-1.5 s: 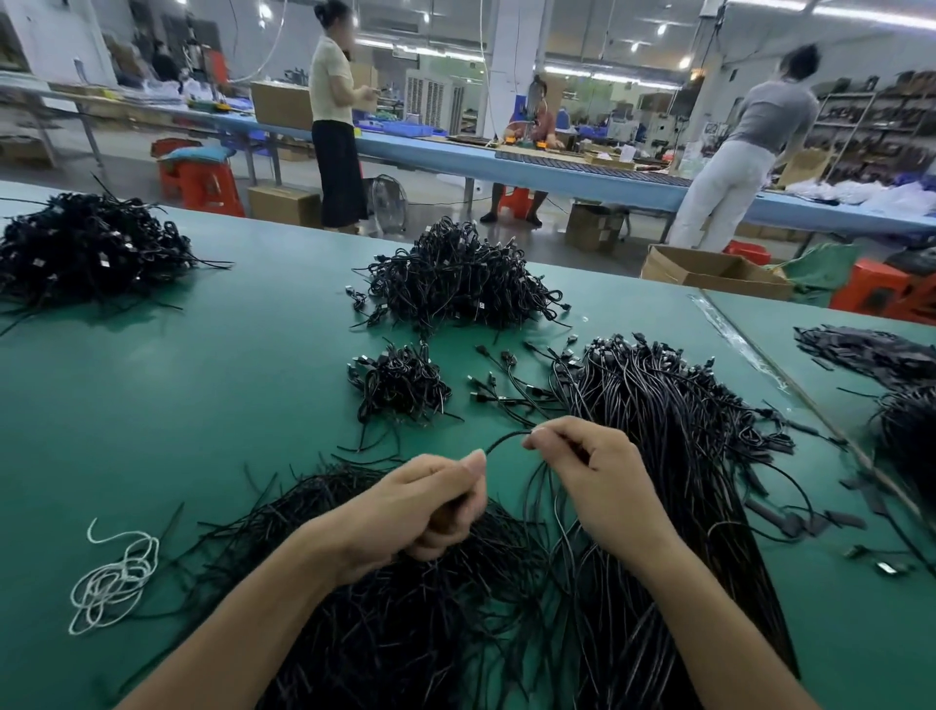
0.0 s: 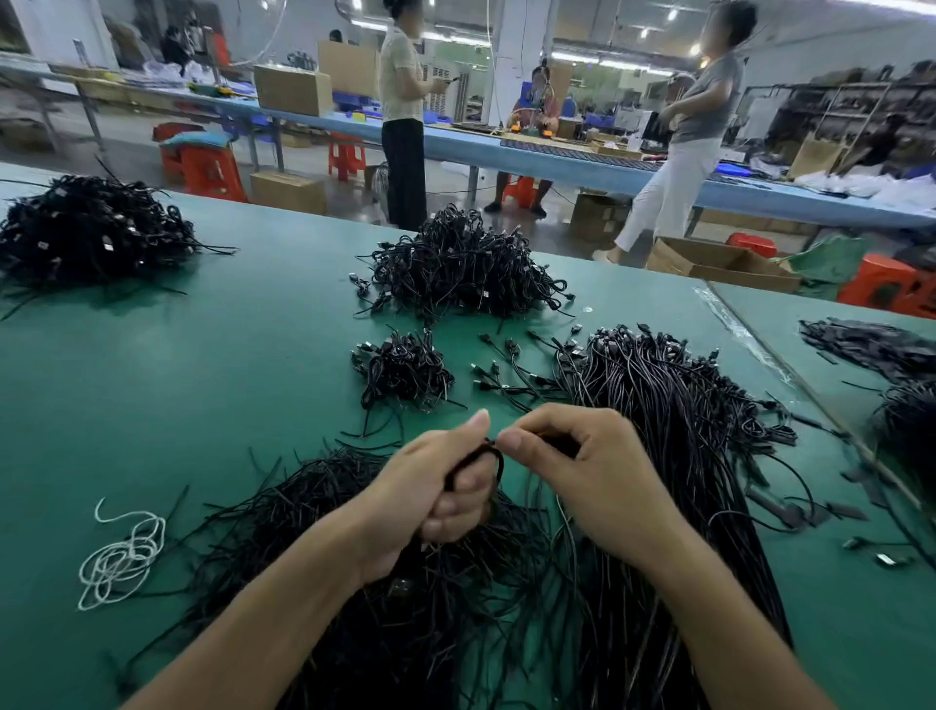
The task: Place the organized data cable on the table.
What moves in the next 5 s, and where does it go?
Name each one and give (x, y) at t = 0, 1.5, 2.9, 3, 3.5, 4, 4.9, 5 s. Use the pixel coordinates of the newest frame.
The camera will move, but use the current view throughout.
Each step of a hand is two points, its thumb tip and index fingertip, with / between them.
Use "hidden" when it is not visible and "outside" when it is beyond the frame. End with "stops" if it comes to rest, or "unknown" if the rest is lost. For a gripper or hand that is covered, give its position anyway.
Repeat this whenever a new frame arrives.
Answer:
black USB data cable: (468, 466) (461, 500) (418, 462) (432, 475) (471, 510) (458, 483) (450, 547) (463, 550)
black twist tie: hidden hidden (506, 480) (501, 456) (480, 433) (435, 460) hidden hidden
left hand: (491, 408)/(467, 492) (480, 450)/(503, 529) (418, 416)/(436, 488) (434, 429)/(456, 503) (481, 472)/(485, 513) (437, 412)/(503, 414) (499, 483)/(486, 539) (510, 597)/(501, 564)
right hand: (502, 432)/(502, 458) (472, 473)/(483, 480) (529, 474)/(528, 486) (529, 454)/(527, 467) (501, 440)/(496, 453) (480, 477)/(463, 477) (476, 512)/(475, 520) (474, 526)/(470, 536)

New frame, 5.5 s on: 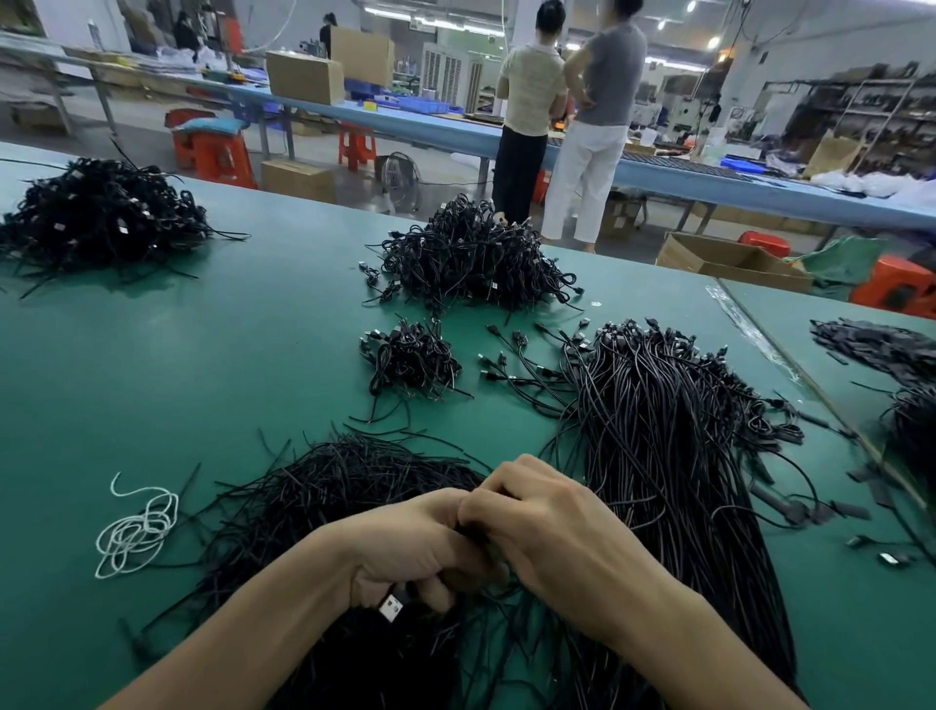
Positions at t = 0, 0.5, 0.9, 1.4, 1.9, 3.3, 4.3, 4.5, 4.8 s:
black USB data cable: (468, 539) (471, 521) (475, 526) (458, 528) (495, 448) (485, 459) (497, 480) (502, 460) (479, 454)
black twist tie: hidden hidden hidden hidden (496, 449) (480, 474) hidden hidden hidden
left hand: (497, 573)/(506, 558) (489, 549)/(505, 536) (490, 560)/(508, 547) (491, 514)/(500, 506) (492, 459)/(497, 421) (457, 414)/(506, 444) (507, 494)/(493, 500) (493, 474)/(513, 503) (497, 426)/(509, 453)
right hand: (483, 528)/(460, 519) (477, 497)/(472, 493) (475, 506)/(481, 498) (483, 484)/(481, 488) (506, 447)/(500, 467) (490, 469)/(486, 480) (497, 466)/(493, 473) (503, 443)/(500, 452) (494, 452)/(494, 454)

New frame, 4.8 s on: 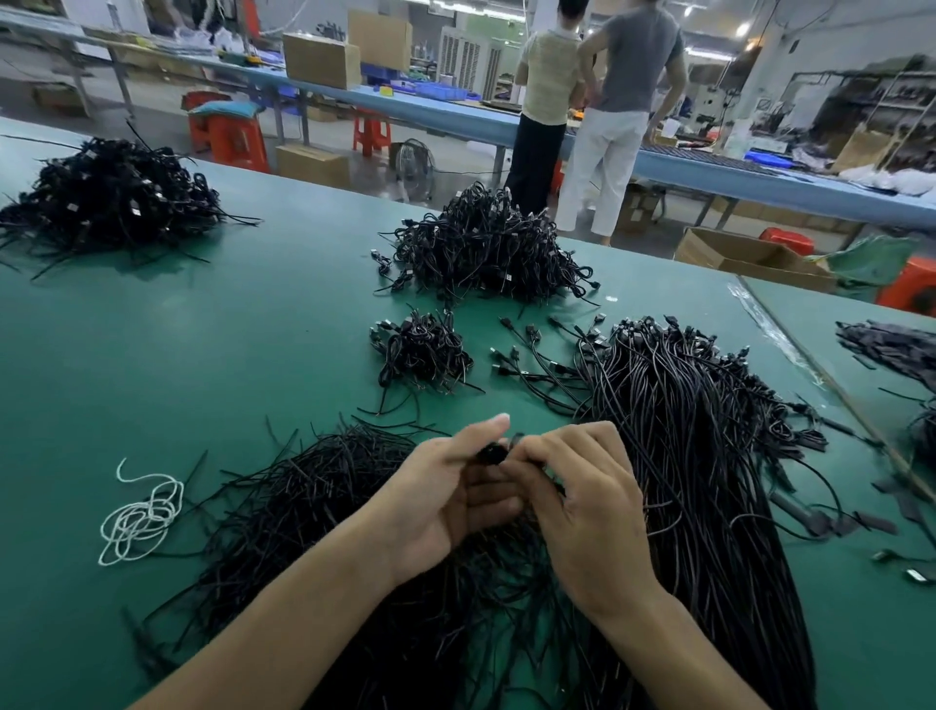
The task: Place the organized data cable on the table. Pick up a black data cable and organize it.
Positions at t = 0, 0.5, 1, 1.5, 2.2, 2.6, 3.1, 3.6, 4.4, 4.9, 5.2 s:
black USB data cable: (493, 455) (506, 444) (425, 307) (450, 339) hidden hidden hidden hidden hidden hidden hidden
black USB data cable: hidden hidden hidden (630, 436) (564, 461) (544, 452) (519, 465) (483, 451) (481, 444) (492, 513) (483, 519)
left hand: (513, 427)/(525, 455) (503, 470)/(506, 434) (422, 314)/(415, 292) (438, 341)/(459, 320) (529, 449)/(497, 467) (531, 454)/(500, 522) (528, 439)/(551, 470) (472, 373)/(522, 387) (466, 377)/(512, 392) (521, 466)/(509, 538) (508, 457)/(468, 512)
right hand: (509, 454)/(509, 455) (523, 460)/(516, 481) (637, 465)/(646, 466) (639, 442)/(639, 456) (632, 488)/(632, 497) (576, 431)/(564, 440) (523, 482)/(525, 498) (511, 480)/(490, 493) (499, 484)/(495, 525) (508, 492)/(532, 495) (507, 499)/(523, 502)

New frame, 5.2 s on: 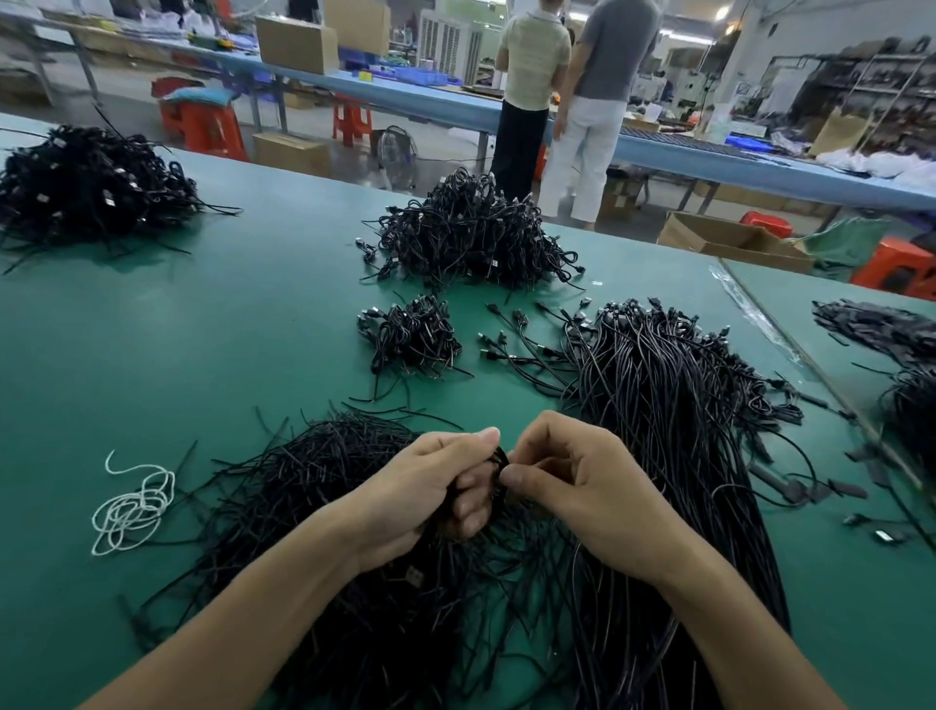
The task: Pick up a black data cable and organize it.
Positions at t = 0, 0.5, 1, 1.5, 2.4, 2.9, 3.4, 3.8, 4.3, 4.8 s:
black USB data cable: (475, 490) (466, 470) (391, 451) (399, 426) (449, 425) (463, 508) (476, 515) (485, 524) (491, 472) (500, 436)
black twist tie: hidden hidden hidden (505, 518) (466, 428) (471, 457) (476, 486) (485, 474) (495, 461) (497, 451)
left hand: (499, 431)/(461, 484) (474, 428)/(488, 488) (384, 388)/(393, 443) (402, 378)/(420, 443) (426, 362)/(497, 397) (484, 479)/(487, 506) (500, 574)/(508, 520) (516, 577)/(514, 549) (501, 472)/(531, 449) (466, 430)/(497, 398)
right hand: (498, 471)/(514, 474) (473, 449)/(488, 458) (474, 520)/(489, 522) (516, 515)/(505, 509) (477, 434)/(473, 444) (491, 487)/(473, 487) (471, 487)/(457, 454) (469, 497)/(473, 499) (508, 435)/(504, 453) (499, 445)/(489, 468)

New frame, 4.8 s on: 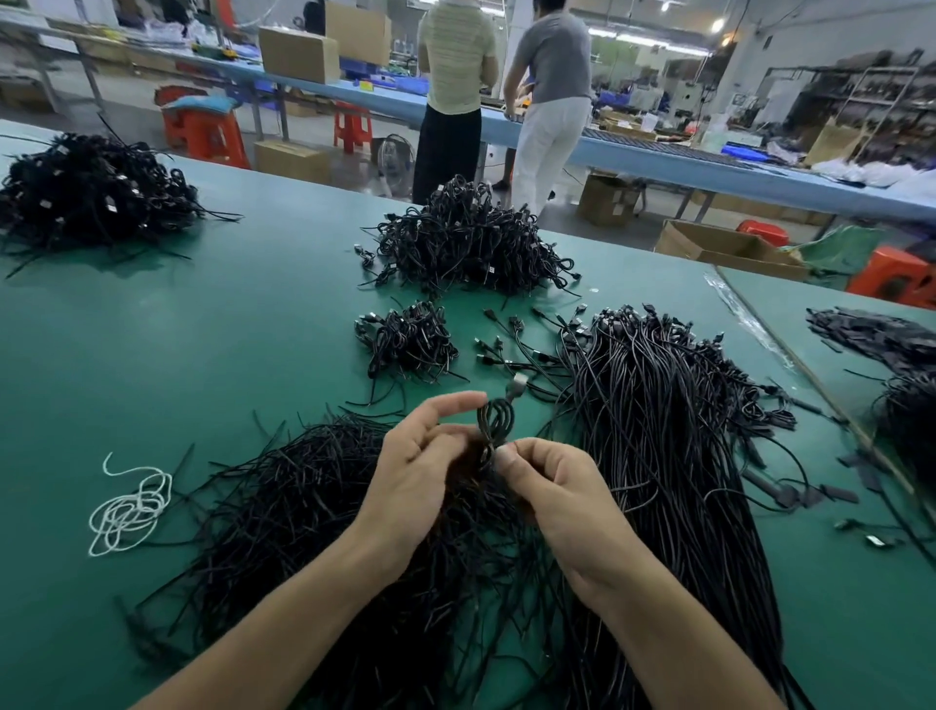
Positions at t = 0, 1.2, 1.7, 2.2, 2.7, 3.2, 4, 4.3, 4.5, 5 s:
black USB data cable: (493, 439) (497, 481) (481, 467) (413, 316) hidden hidden hidden hidden hidden hidden
black USB data cable: hidden hidden hidden hidden (556, 410) (533, 405) (512, 427) (474, 411) (507, 449) (476, 430)
left hand: (460, 433)/(490, 401) (517, 454)/(504, 487) (496, 424)/(507, 474) (425, 314)/(416, 325) (516, 433)/(548, 387) (473, 349)/(426, 374) (503, 378)/(482, 451) (497, 379)/(522, 399) (514, 407)/(501, 488) (493, 395)/(510, 435)
right hand: (491, 447)/(482, 470) (505, 439)/(501, 459) (483, 456)/(480, 473) (546, 465)/(567, 473) (555, 421)/(550, 436) (656, 449)/(662, 473) (549, 407)/(534, 429) (495, 449)/(501, 480) (512, 420)/(526, 440) (484, 452)/(497, 471)

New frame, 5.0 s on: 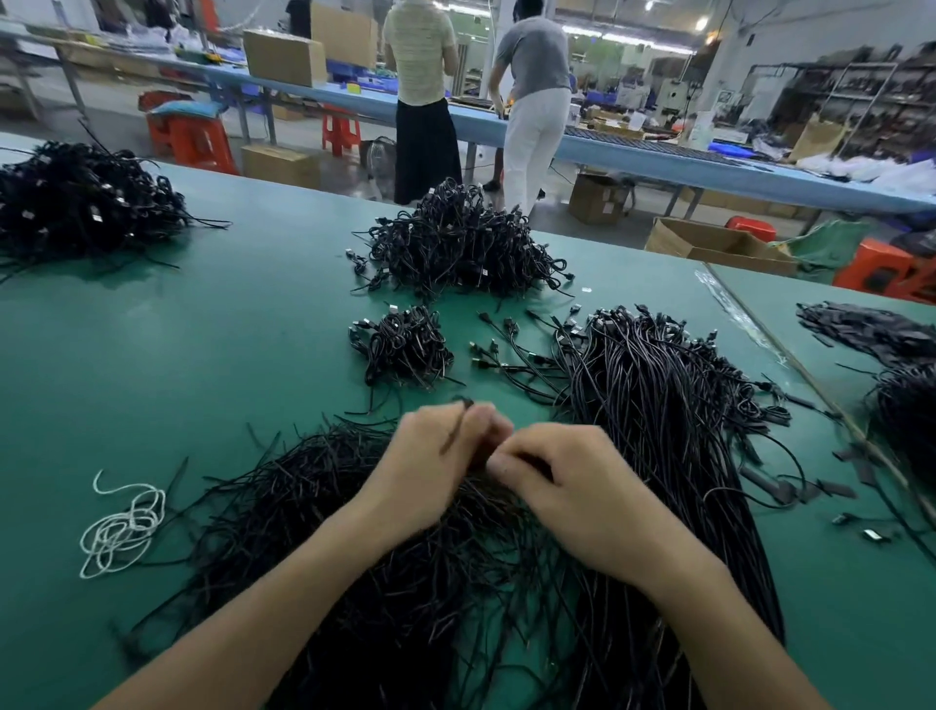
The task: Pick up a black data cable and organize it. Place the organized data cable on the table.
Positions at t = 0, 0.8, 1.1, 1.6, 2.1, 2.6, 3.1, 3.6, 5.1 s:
black USB data cable: (475, 439) (488, 497) (481, 497) (470, 489) (384, 463) (398, 438) (477, 446) (459, 505) (477, 509)
black twist tie: hidden hidden hidden hidden hidden (486, 517) (504, 422) (449, 437) (506, 461)
left hand: (492, 403)/(509, 442) (508, 434)/(506, 504) (513, 431)/(474, 498) (490, 425)/(519, 505) (374, 383)/(386, 447) (392, 380)/(414, 444) (475, 399)/(508, 426) (487, 415)/(487, 478) (511, 468)/(532, 481)
right hand: (484, 462)/(498, 480) (494, 478)/(497, 493) (500, 468)/(512, 467) (485, 450)/(493, 457) (462, 533)/(466, 515) (488, 517)/(499, 521) (502, 432)/(498, 432) (485, 497)/(474, 491) (520, 463)/(514, 468)

